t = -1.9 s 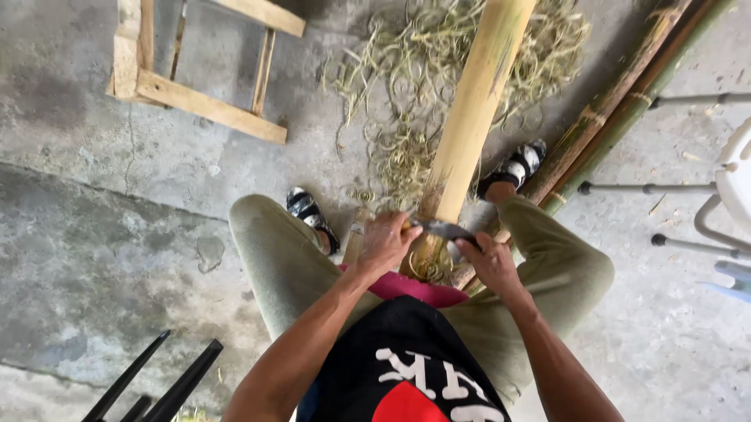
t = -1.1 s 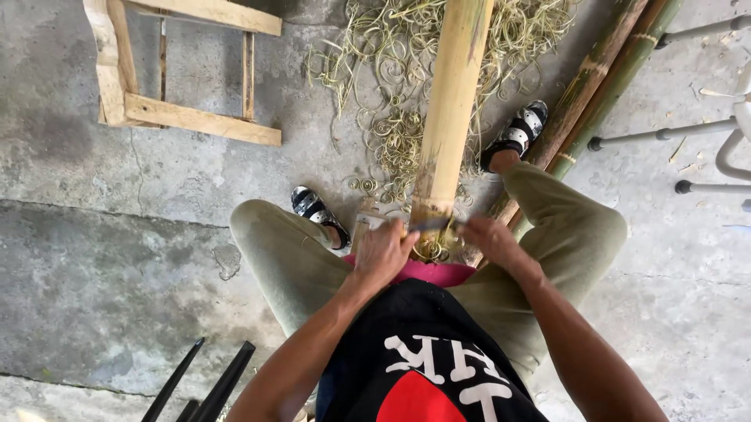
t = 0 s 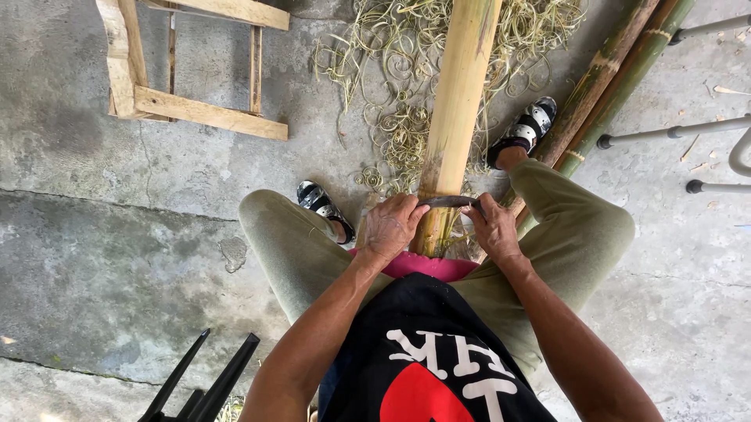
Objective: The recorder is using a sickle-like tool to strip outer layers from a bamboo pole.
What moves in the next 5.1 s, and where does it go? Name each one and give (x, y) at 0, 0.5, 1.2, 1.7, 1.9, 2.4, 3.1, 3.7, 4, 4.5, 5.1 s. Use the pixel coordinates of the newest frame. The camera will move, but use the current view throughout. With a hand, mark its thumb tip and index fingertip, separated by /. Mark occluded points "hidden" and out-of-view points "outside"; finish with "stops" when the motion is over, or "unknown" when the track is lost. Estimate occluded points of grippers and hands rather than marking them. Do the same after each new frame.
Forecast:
curved sickle with wooden handle: (439, 202) (440, 202) (438, 204) (429, 236) (441, 201) (430, 234) (428, 226) (433, 193) (428, 227) stops
left hand: (427, 207)/(412, 208) (428, 209)/(411, 212) (427, 211)/(410, 212) (419, 242)/(406, 242) (430, 210)/(414, 214) (418, 239)/(405, 238) (416, 231)/(399, 235) (424, 199)/(406, 200) (418, 230)/(401, 229) stops
right hand: (463, 208)/(481, 210) (463, 209)/(480, 212) (462, 212)/(479, 213) (455, 247)/(468, 245) (468, 213)/(477, 215) (456, 243)/(465, 242) (464, 229)/(466, 228) (467, 207)/(482, 215) (455, 241)/(470, 242) (458, 241)/(473, 243) (464, 241)/(470, 244)

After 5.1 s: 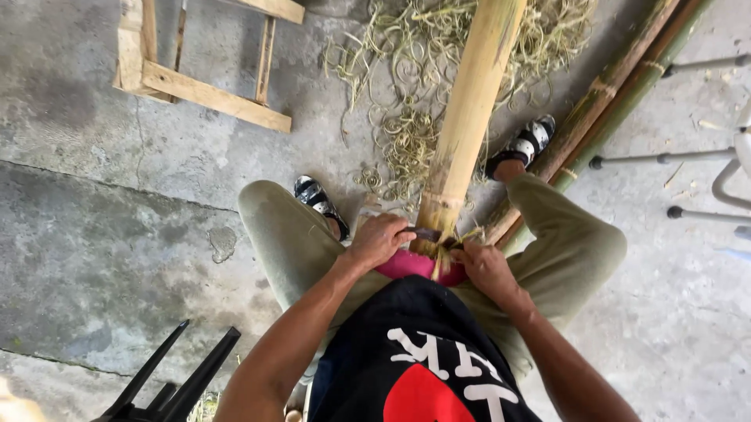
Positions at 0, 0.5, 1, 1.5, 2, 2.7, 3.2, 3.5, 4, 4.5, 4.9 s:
curved sickle with wooden handle: (425, 233) (431, 215) (439, 204) (421, 233) (425, 223) (432, 216) (428, 231) (432, 223) (352, 160) (278, 147) (280, 150)
left hand: (415, 237)/(400, 232) (419, 221)/(405, 217) (428, 206)/(411, 205) (412, 237)/(397, 234) (416, 228)/(399, 230) (423, 220)/(407, 220) (423, 234)/(409, 230) (426, 229)/(412, 227) (332, 190)/(332, 201) (278, 182)/(286, 195) (282, 185)/(289, 196)
right hand: (462, 252)/(468, 255) (466, 230)/(476, 237) (475, 225)/(482, 235) (456, 250)/(469, 257) (463, 237)/(469, 245) (468, 238)/(465, 240) (461, 252)/(470, 256) (470, 236)/(476, 240) (434, 250)/(457, 226) (445, 228)/(461, 237) (447, 230)/(459, 233)

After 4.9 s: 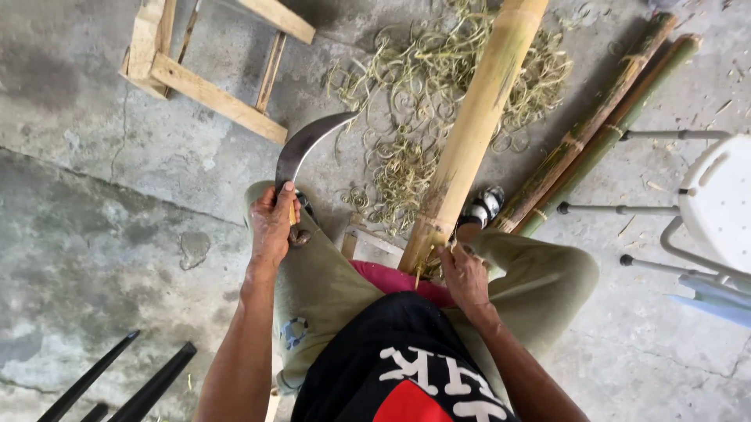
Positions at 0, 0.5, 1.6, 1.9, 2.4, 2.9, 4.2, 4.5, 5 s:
curved sickle with wooden handle: (295, 148) (298, 151) (302, 154) (331, 166) (374, 210) (368, 198) (457, 197) (446, 214) (447, 208)
pale peeled bamboo pole: (472, 134) (472, 134) (472, 134) (473, 149) (481, 146) (477, 161) (479, 155) stops
left hand: (292, 183)/(295, 195) (294, 182)/(296, 198) (302, 182)/(299, 197) (361, 188)/(351, 197) (398, 232)/(387, 243) (393, 221)/(379, 230) (448, 200)/(422, 202) (441, 210)/(416, 214) (443, 210)/(417, 216)
right hand: (443, 247)/(452, 251) (437, 277)/(436, 272) (442, 277)/(444, 278) (461, 179)/(472, 173) (443, 171)/(482, 167) (458, 182)/(462, 168) (474, 203)/(482, 213) (463, 220)/(469, 225) (464, 218)/(469, 226)

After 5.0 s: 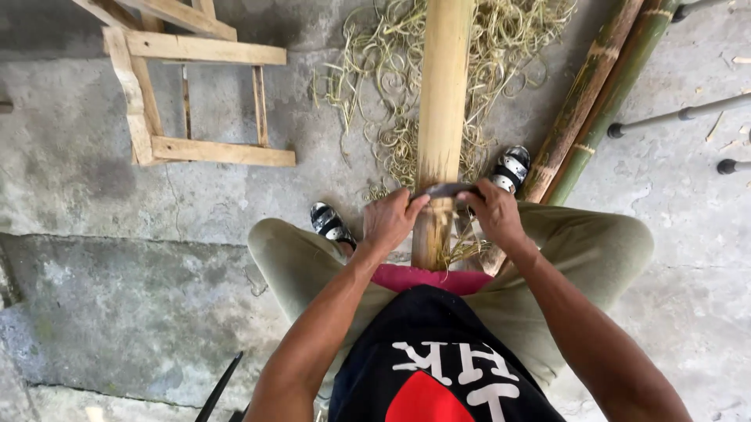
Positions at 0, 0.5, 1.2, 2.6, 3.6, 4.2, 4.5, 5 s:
curved sickle with wooden handle: (438, 191) (443, 166) (438, 203) (443, 175) (435, 205) (436, 214) (434, 200) (434, 197)
left hand: (428, 197)/(408, 210) (432, 175)/(413, 187) (430, 212)/(409, 224) (434, 184)/(416, 194) (428, 215)/(410, 220) (429, 224)/(410, 229) (425, 213)/(406, 220) (424, 209)/(403, 218)
right hand: (462, 195)/(474, 200) (466, 168)/(474, 172) (460, 204)/(470, 208) (463, 177)/(474, 172) (456, 215)/(460, 212) (460, 216)/(468, 212) (457, 209)/(461, 213) (462, 207)/(469, 211)

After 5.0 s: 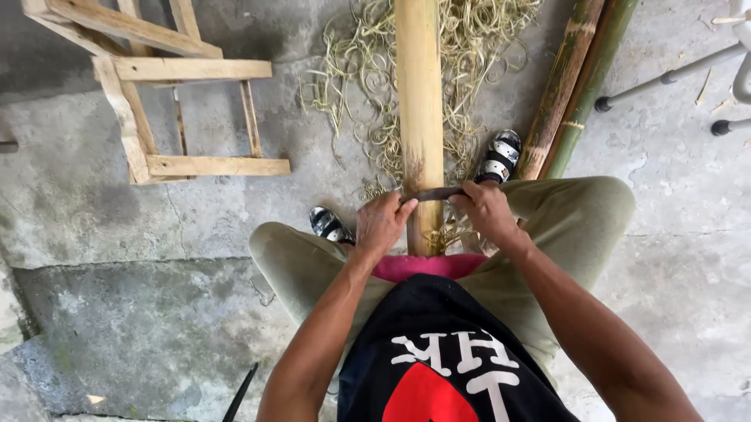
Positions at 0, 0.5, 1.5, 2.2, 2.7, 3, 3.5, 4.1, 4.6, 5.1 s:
curved sickle with wooden handle: (426, 196) (427, 142) (423, 137) (421, 127) (415, 235) (420, 141) (425, 200) (426, 223) (422, 247) (383, 221)
left hand: (416, 208)/(396, 218) (412, 146)/(398, 157) (412, 141)/(398, 150) (409, 134)/(394, 141) (404, 238)/(389, 237) (407, 149)/(394, 160) (412, 207)/(396, 214) (413, 233)/(398, 233) (414, 244)/(397, 246) (384, 241)/(382, 257)
right hand: (455, 203)/(463, 207) (452, 147)/(461, 155) (448, 140)/(468, 142) (447, 131)/(469, 135) (450, 237)/(465, 238) (451, 140)/(465, 147) (453, 204)/(470, 211) (458, 217)/(463, 217) (456, 242)/(460, 234) (367, 200)/(387, 205)

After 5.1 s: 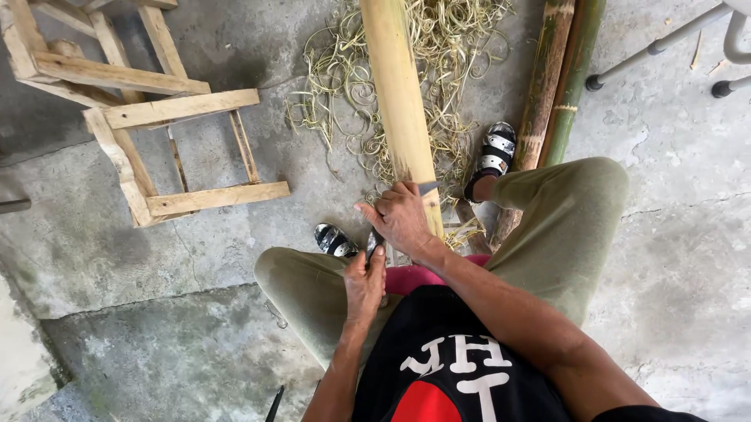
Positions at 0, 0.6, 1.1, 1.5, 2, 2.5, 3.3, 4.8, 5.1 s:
curved sickle with wooden handle: (378, 229) (387, 229) (380, 227) (388, 229) (380, 252) (384, 236) (393, 236) (395, 234) (389, 240)
left hand: (382, 248)/(383, 264) (392, 246)/(382, 260) (391, 245)/(383, 258) (394, 245)/(383, 258) (385, 272)/(378, 280) (389, 248)/(379, 262) (397, 251)/(387, 265) (397, 248)/(386, 265) (394, 256)/(383, 271)
right hand: (358, 211)/(380, 213) (379, 204)/(388, 211) (381, 201)/(389, 211) (385, 198)/(391, 207) (378, 228)/(386, 237) (380, 201)/(389, 213) (387, 200)/(394, 212) (391, 197)/(398, 213) (388, 204)/(394, 218)

